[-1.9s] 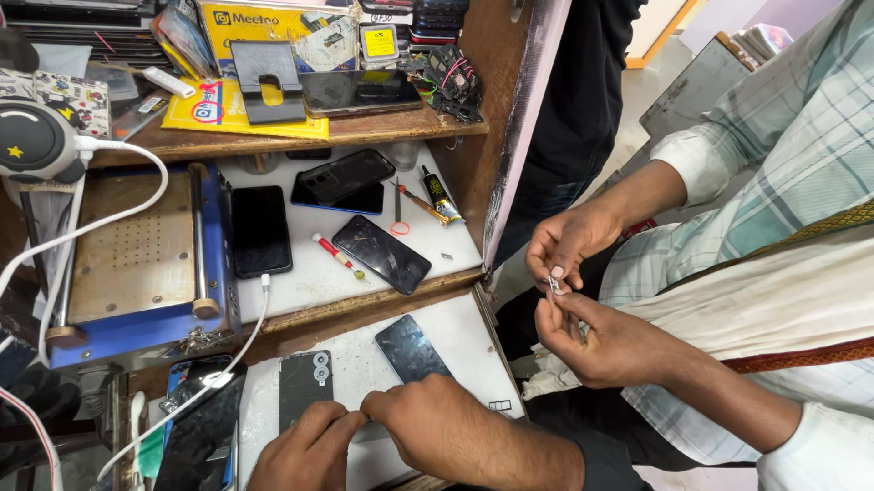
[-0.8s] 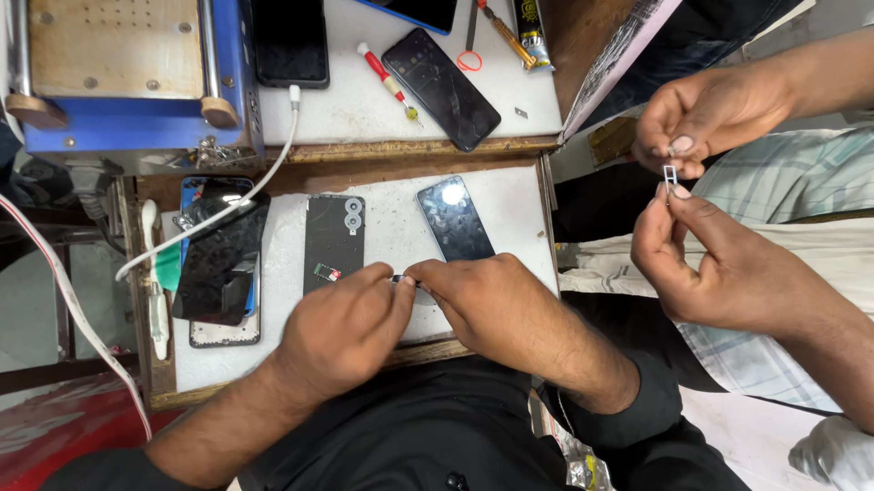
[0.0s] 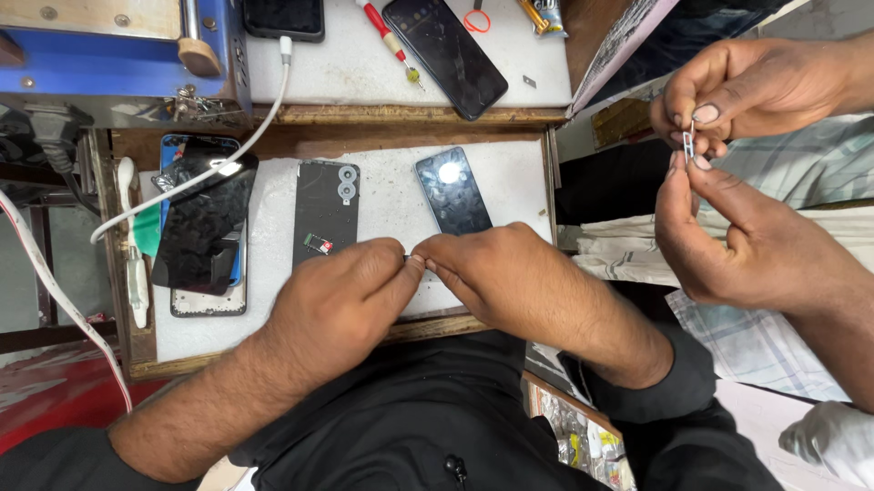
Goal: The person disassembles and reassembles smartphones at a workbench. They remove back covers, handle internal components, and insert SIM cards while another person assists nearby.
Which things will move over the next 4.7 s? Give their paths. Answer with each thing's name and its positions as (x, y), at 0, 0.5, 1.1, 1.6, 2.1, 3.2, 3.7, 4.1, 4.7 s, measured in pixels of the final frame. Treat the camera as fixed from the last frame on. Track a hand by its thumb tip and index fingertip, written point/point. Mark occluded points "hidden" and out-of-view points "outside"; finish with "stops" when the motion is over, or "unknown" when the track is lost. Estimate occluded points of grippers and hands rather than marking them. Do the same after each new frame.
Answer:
smartphone body with battery and circuit board: (412, 259) (418, 259) (423, 266) (422, 268) (408, 259) (457, 267) (458, 265) (460, 254) (369, 268)
left hand: (402, 281)/(412, 259) (402, 269)/(412, 261) (398, 269)/(413, 257) (390, 274)/(412, 259) (409, 258)/(415, 256) (431, 277)/(439, 264) (429, 269)/(440, 259) (421, 264)/(432, 246) (249, 221)/(272, 216)
right hand: (429, 271)/(419, 255) (433, 271)/(434, 258) (451, 282)/(440, 259) (442, 275)/(434, 260) (437, 278)/(436, 262) (475, 281)/(465, 255) (476, 278)/(464, 251) (479, 263)/(463, 239) (471, 266)/(450, 251)

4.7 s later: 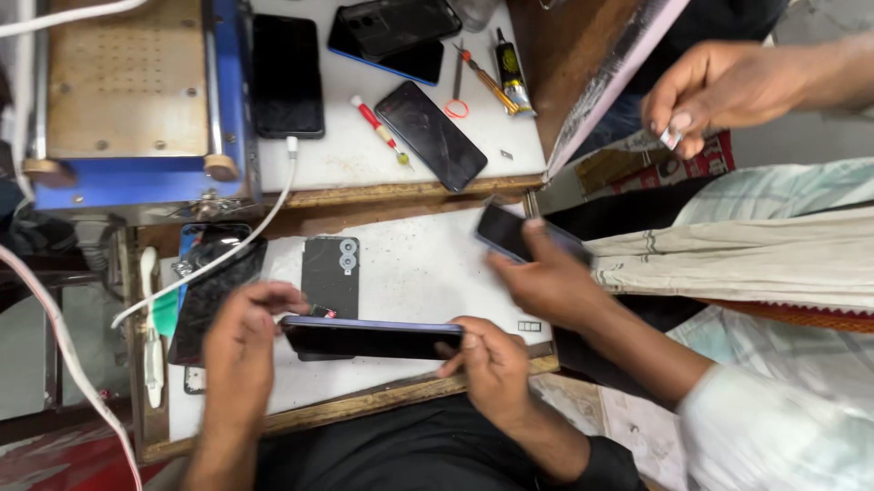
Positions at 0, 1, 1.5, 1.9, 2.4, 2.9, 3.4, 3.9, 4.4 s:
smartphone body with battery and circuit board: (371, 340) (389, 328) (396, 310) (407, 320) (418, 314) (387, 304) (336, 302) (346, 306) (339, 295)
left hand: (266, 303)/(286, 297) (396, 308)/(368, 311) (420, 331)/(346, 257) (436, 342)/(369, 273) (414, 329)/(384, 275) (360, 291)/(383, 267) (356, 318)/(306, 255) (371, 319)/(325, 262) (371, 312)/(309, 251)
right hand: (466, 333)/(446, 320) (422, 344)/(405, 317) (436, 302)/(430, 283) (446, 317)/(436, 302) (459, 310)/(445, 303) (437, 337)/(430, 304) (419, 353)/(390, 320) (425, 356)/(390, 325) (416, 347)/(394, 315)

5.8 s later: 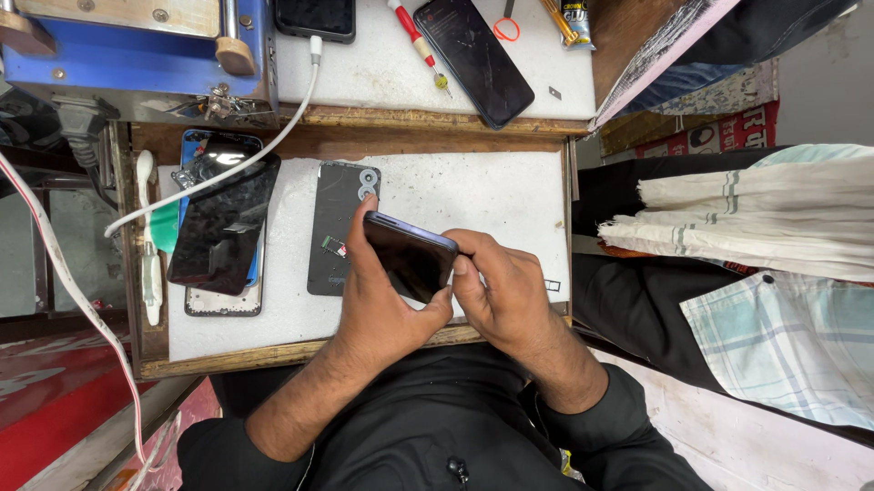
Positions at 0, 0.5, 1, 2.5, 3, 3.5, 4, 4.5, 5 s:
smartphone body with battery and circuit board: (410, 258) (417, 255) (419, 281) (438, 233) (433, 250) (437, 257) (445, 272) (457, 273) (439, 266)
black motherboard cover plate: hidden hidden hidden hidden hidden hidden (411, 219) (424, 240) (419, 232)
left hand: (444, 295)/(369, 200) (431, 277)/(372, 205) (408, 332)/(444, 223) (429, 285)/(419, 226) (417, 281)/(411, 210) (410, 272)/(397, 206) (365, 223)/(366, 204) (395, 235)/(392, 226) (403, 223)/(398, 214)
right hand: (452, 257)/(445, 239) (463, 261)/(448, 244) (489, 243)/(474, 197) (436, 263)/(433, 207) (429, 263)/(434, 218) (444, 255)/(449, 224) (469, 200)/(443, 195) (470, 218)/(436, 206) (450, 212)/(421, 199)

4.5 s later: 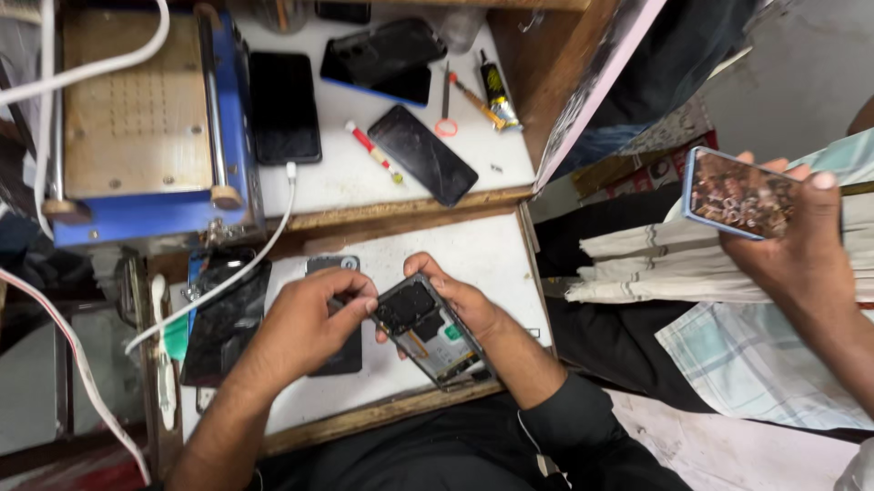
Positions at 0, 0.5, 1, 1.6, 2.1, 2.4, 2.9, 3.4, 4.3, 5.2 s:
smartphone body with battery and circuit board: (429, 330) (414, 326) (416, 323) (411, 314) stops
purple phone midframe: (432, 329) (417, 324) (420, 321) (423, 313) (409, 313) (394, 307) (366, 313) (360, 317) (355, 319) (340, 309)
black motherboard cover plate: (406, 306) (404, 297) (403, 295) (413, 277) (399, 279) (402, 283) (403, 279) (411, 237) (326, 286) (326, 286)
left hand: (372, 305)/(370, 298) (378, 293)/(375, 286) (381, 292)/(373, 286) (432, 367)/(389, 296) (413, 370)/(367, 302) (403, 361)/(373, 303) (375, 367)/(357, 328) (371, 377)/(348, 331) (377, 385)/(353, 344) (344, 375)/(314, 332)
right hand: (437, 280)/(408, 274) (419, 278)/(395, 270) (420, 271)/(396, 268) (452, 262)/(411, 250) (418, 298)/(415, 260) (410, 327)/(407, 282) (416, 294)/(419, 285) (414, 243)/(410, 229) (408, 298)/(407, 290) (452, 278)/(444, 267)

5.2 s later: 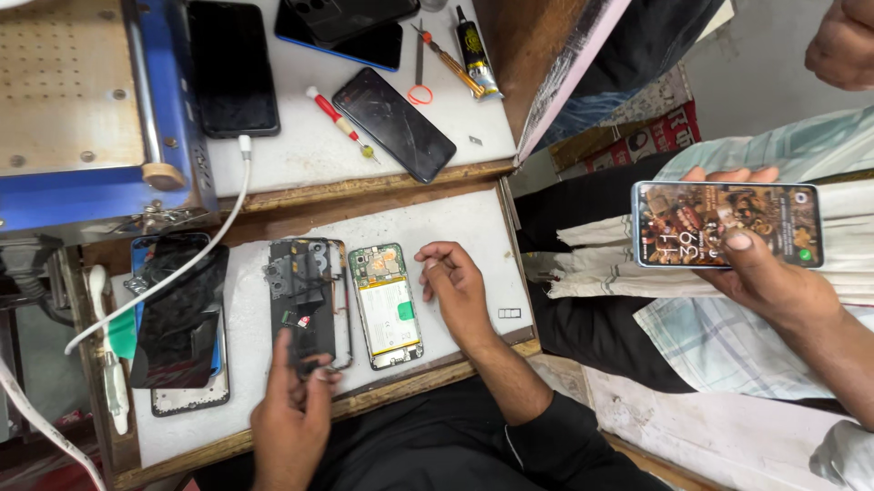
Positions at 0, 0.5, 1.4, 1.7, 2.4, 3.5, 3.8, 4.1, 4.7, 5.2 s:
smartphone body with battery and circuit board: (385, 306) (385, 306) (404, 293) (409, 292) stops
left hand: (320, 374)/(285, 330) (383, 381)/(369, 345) (391, 358)/(380, 324) (393, 356)/(378, 324) (401, 368)/(387, 335) (401, 373)/(384, 338) (400, 374)/(384, 339) (399, 372)/(384, 338) (396, 369)/(382, 334) (391, 370)/(378, 330)
right hand: (430, 265)/(421, 255) (416, 264)/(404, 229) (455, 263)/(393, 251) (454, 264)/(391, 256) (457, 276)/(389, 272) (454, 276)/(390, 271) (454, 277)/(390, 272) (455, 278)/(391, 271) (455, 279)/(392, 269) (452, 270)/(391, 263)

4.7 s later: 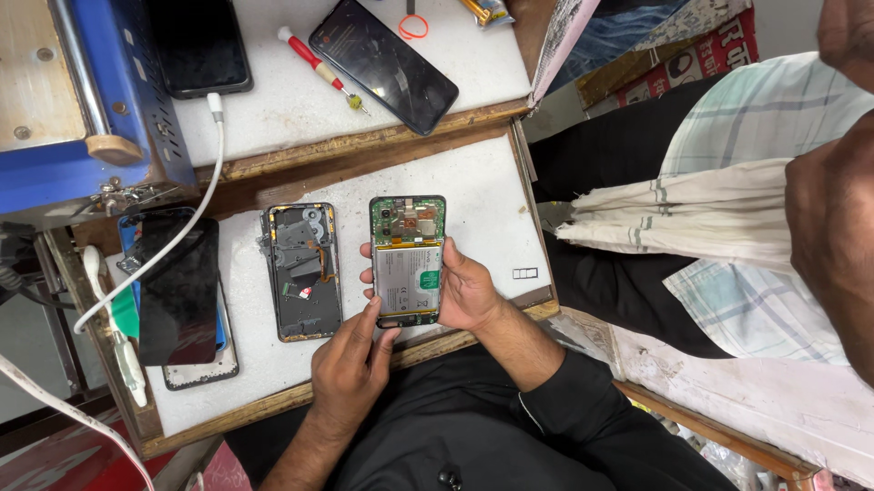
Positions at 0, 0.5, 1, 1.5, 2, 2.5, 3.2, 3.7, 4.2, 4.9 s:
smartphone body with battery and circuit board: (408, 262) (405, 257) (400, 257) (402, 258) (400, 255) (396, 259) (394, 262) (393, 264) (391, 261) (383, 274)
left hand: (396, 333)/(376, 299) (388, 335)/(368, 297) outside/(467, 420) (430, 321)/(414, 260) (414, 301)/(397, 243) (386, 296)/(390, 256) (399, 305)/(375, 251) (379, 296)/(378, 258) (397, 302)/(373, 252) (376, 305)/(370, 256)
right hand: (449, 235)/(381, 229) (446, 225)/(380, 222) (438, 219)/(376, 218) (449, 226)/(382, 221) (443, 241)/(380, 225) (442, 248)/(379, 231) (435, 255)/(380, 233) (437, 254)/(379, 234) (429, 258)/(380, 237) (423, 248)/(367, 241)

